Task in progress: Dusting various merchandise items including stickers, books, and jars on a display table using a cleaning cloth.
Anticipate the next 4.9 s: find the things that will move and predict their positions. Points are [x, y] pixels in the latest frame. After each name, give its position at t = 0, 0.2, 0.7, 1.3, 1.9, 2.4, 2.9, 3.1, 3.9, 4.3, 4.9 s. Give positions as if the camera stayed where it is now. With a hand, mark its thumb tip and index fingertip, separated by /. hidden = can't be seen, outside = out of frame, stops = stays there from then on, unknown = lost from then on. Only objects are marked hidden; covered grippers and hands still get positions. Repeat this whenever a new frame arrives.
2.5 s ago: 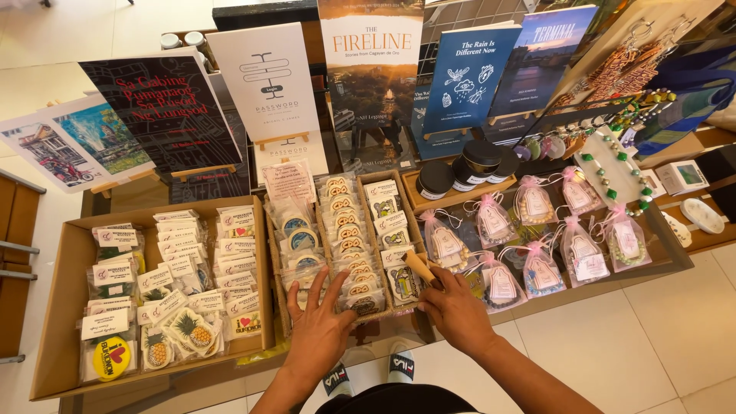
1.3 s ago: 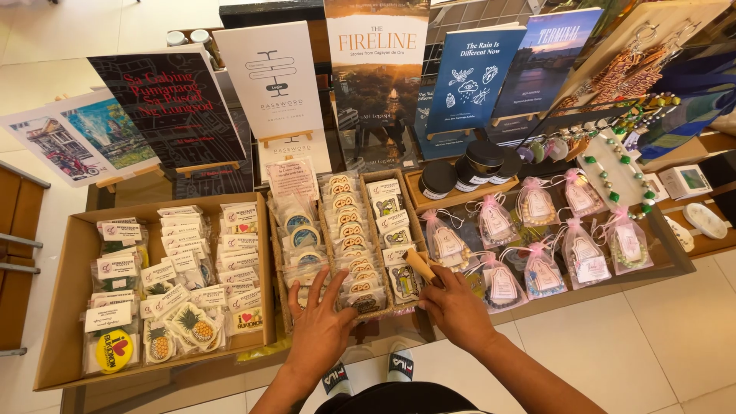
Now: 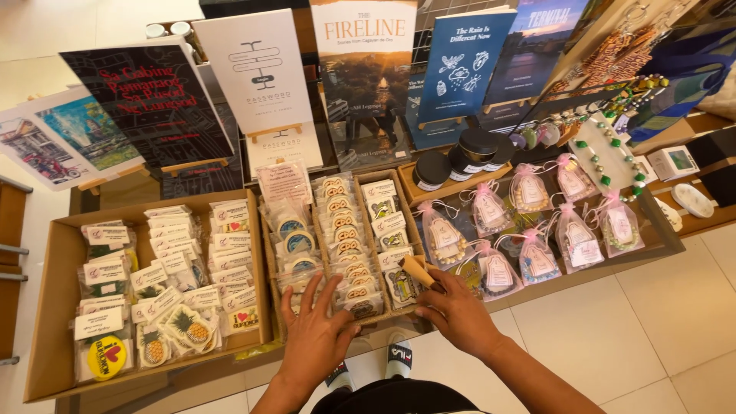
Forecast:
tan cleaning cloth with brown patches: [417, 273] [456, 237] [448, 245] [479, 231] [452, 216] [439, 250] [412, 271] [423, 267] [348, 251] [346, 188] [380, 217]
left hand: [355, 331]/[351, 324] [374, 282]/[370, 266] [419, 206]/[406, 182] [414, 197]/[398, 174] [379, 287]/[371, 260] [339, 335]/[332, 318] [330, 338]/[333, 323] [328, 340]/[331, 326] [315, 307]/[310, 284] [336, 260]/[317, 228] [358, 289]/[347, 250]
right hand: [423, 310]/[423, 300] [447, 269]/[441, 259] [444, 272]/[439, 259] [479, 259]/[472, 236] [439, 254]/[443, 231] [444, 274]/[445, 238] [421, 301]/[418, 272] [431, 298]/[430, 269] [372, 257]/[357, 241] [367, 225]/[354, 203] [407, 244]/[387, 234]

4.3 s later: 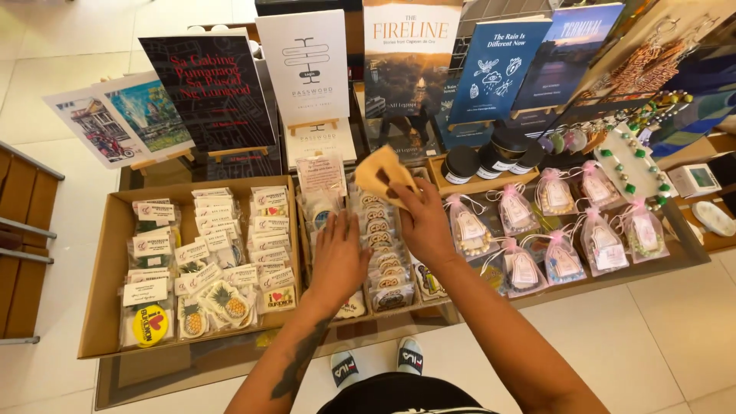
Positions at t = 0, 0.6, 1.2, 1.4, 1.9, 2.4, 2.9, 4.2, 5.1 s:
tan cleaning cloth with brown patches: [382, 175] [411, 206] [413, 236] [427, 203] [455, 203] [477, 228] [473, 240] [367, 270] [427, 197]
left hand: [367, 244]/[351, 212] [386, 274]/[376, 237] [353, 262]/[363, 231] [389, 236]/[379, 209] [410, 242]/[403, 212] [423, 263]/[426, 256] [436, 273]/[432, 249] [349, 310]/[348, 283] [415, 270]/[397, 239]
right hand: [399, 211]/[389, 190] [435, 233]/[416, 223] [452, 258]/[421, 251] [445, 224]/[437, 213] [458, 222]/[452, 211] [485, 240]/[484, 232] [480, 256]/[477, 241] [374, 290]/[374, 271] [456, 220]/[453, 195]

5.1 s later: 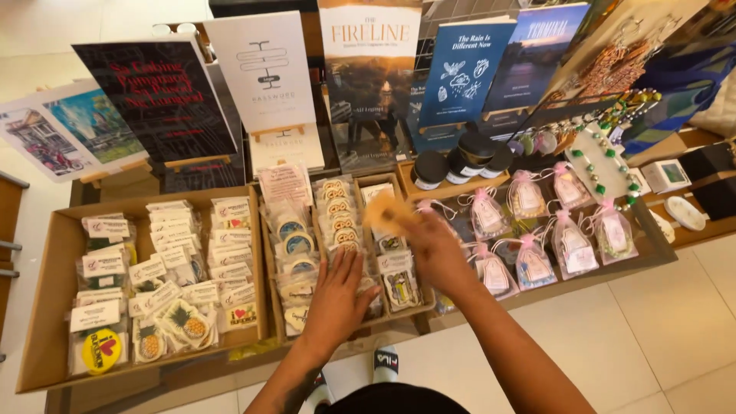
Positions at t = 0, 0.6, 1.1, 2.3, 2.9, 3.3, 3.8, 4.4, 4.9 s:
tan cleaning cloth with brown patches: [388, 213] [422, 203] [411, 226] [422, 202] [419, 159] [455, 191] [449, 193] [428, 214] [425, 195]
small jar with black lid and white label: [429, 170] [429, 170] [429, 170] [402, 216] [354, 225] [398, 211] [405, 205] [400, 219] [414, 231]
left hand: [377, 288]/[359, 255] [372, 263]/[366, 237] [400, 245]/[393, 207] [422, 226]/[399, 181] [375, 243]/[345, 202] [420, 228]/[388, 188] [430, 224]/[410, 189] [431, 238]/[400, 195] [429, 244]/[397, 200]
right hand: [417, 236]/[413, 211] [453, 228]/[443, 203] [400, 265]/[406, 228] [438, 227]/[432, 203] [421, 191]/[418, 181] [459, 220]/[455, 188] [460, 229]/[446, 194] [460, 231]/[439, 212] [454, 217]/[429, 199]

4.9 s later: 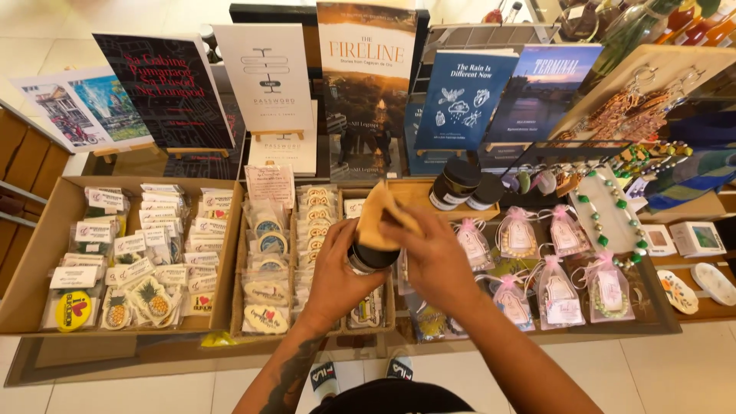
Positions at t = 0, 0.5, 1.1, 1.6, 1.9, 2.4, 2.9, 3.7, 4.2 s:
tan cleaning cloth with brown patches: [383, 217] [401, 235] [442, 251] [439, 255] [440, 259] [486, 259] [530, 197] [522, 191] [524, 235]
small jar with black lid and white label: [371, 252] [374, 228] [413, 188] stops
small jar with black lid and white label: [485, 192] [485, 192] [485, 192] [485, 192] [485, 192] [485, 192] [485, 192] [491, 192] [495, 242]
left hand: [385, 268]/[361, 217] [395, 250]/[377, 203] [420, 208]/[404, 168] [421, 210]/[401, 169] [420, 213]/[398, 169] [423, 222]/[414, 183] [478, 240]/[475, 206] [465, 240]/[464, 213] [468, 268]/[463, 219]
right hand: [410, 245]/[385, 223] [423, 270]/[398, 246] [448, 276]/[439, 258] [445, 279]/[435, 263] [446, 283]/[435, 265] [484, 278]/[478, 259] [482, 214]/[512, 195] [468, 203]/[507, 189] [474, 256]/[500, 228]

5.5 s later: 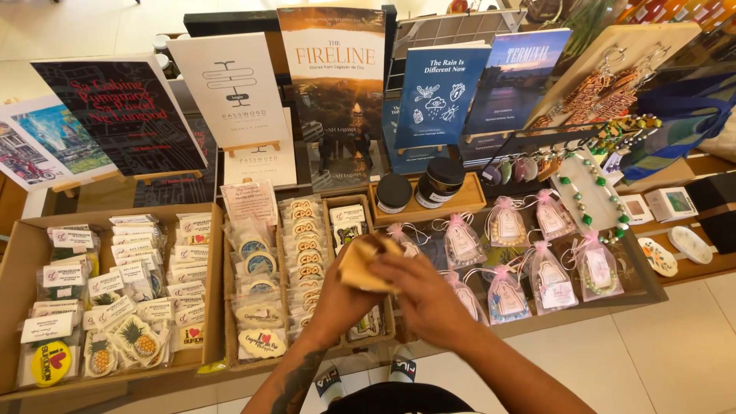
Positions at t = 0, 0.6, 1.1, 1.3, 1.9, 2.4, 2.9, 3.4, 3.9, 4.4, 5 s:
tan cleaning cloth with brown patches: [367, 265] [431, 235] [428, 302] [459, 295] [491, 283] [491, 229] [476, 219] [483, 223] [456, 239] [454, 241] [391, 265]
small jar with black lid and white label: hidden [357, 256] [369, 247] [410, 246] [480, 241] [483, 189] [471, 185] stops
dark jar with black lid and gold rim: [442, 179] [442, 179] [442, 179] [442, 179] [442, 179] [442, 179] [442, 179] [442, 179] [444, 173] [440, 172] [361, 196]
left hand: [390, 285]/[375, 241] [375, 278]/[364, 241] [389, 269]/[372, 227] [428, 272]/[410, 224] [478, 263]/[469, 210] [449, 252]/[442, 216] [438, 255]/[432, 223] [436, 254]/[433, 226] [442, 202]/[410, 146] [443, 198]/[407, 138] [367, 221]/[318, 166]
right hand: [398, 295]/[371, 269] [446, 265]/[438, 235] [453, 291]/[427, 274] [463, 273]/[461, 278] [479, 263]/[490, 223] [480, 209]/[494, 176] [465, 203]/[479, 171] [470, 209]/[490, 169] [460, 216]/[462, 181] [458, 217]/[459, 176] [390, 240]/[380, 195]

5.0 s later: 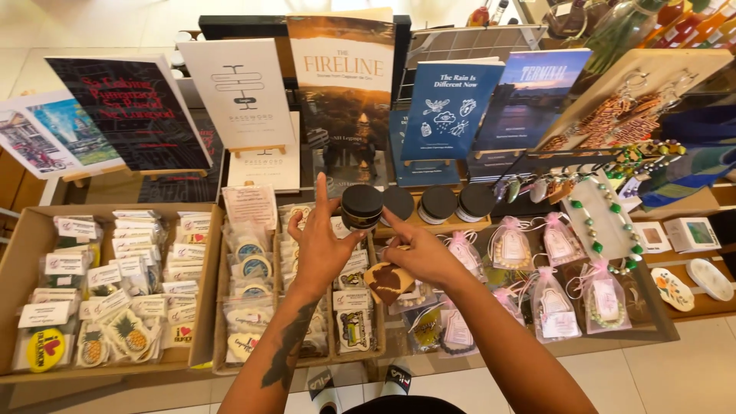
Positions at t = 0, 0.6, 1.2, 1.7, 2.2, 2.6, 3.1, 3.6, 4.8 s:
tan cleaning cloth with brown patches: [388, 281] [341, 285] [338, 291] [409, 276] [494, 235] [525, 218] [435, 232] [405, 260] [496, 258]
dark jar with black lid and gold rim: [361, 207] [310, 223] [304, 225] [314, 217] stops
small jar with black lid and white label: [436, 205] [436, 205] [436, 205] [436, 205] [436, 205] [459, 197] [428, 251] hidden [450, 200]
left hand: [365, 234]/[318, 176] [314, 248]/[262, 199] [309, 251]/[259, 204] [319, 234]/[299, 191] [447, 223]/[434, 172] [462, 217]/[452, 170] [440, 262]/[422, 208] [394, 234]/[407, 212] [458, 220]/[447, 174]
right hand: [387, 255]/[381, 207] [335, 262]/[330, 217] [332, 269]/[331, 222] [409, 281]/[402, 251] [505, 235]/[501, 226] [522, 228]/[522, 219] [464, 253]/[450, 224] [442, 277]/[407, 256] [504, 269]/[502, 230]

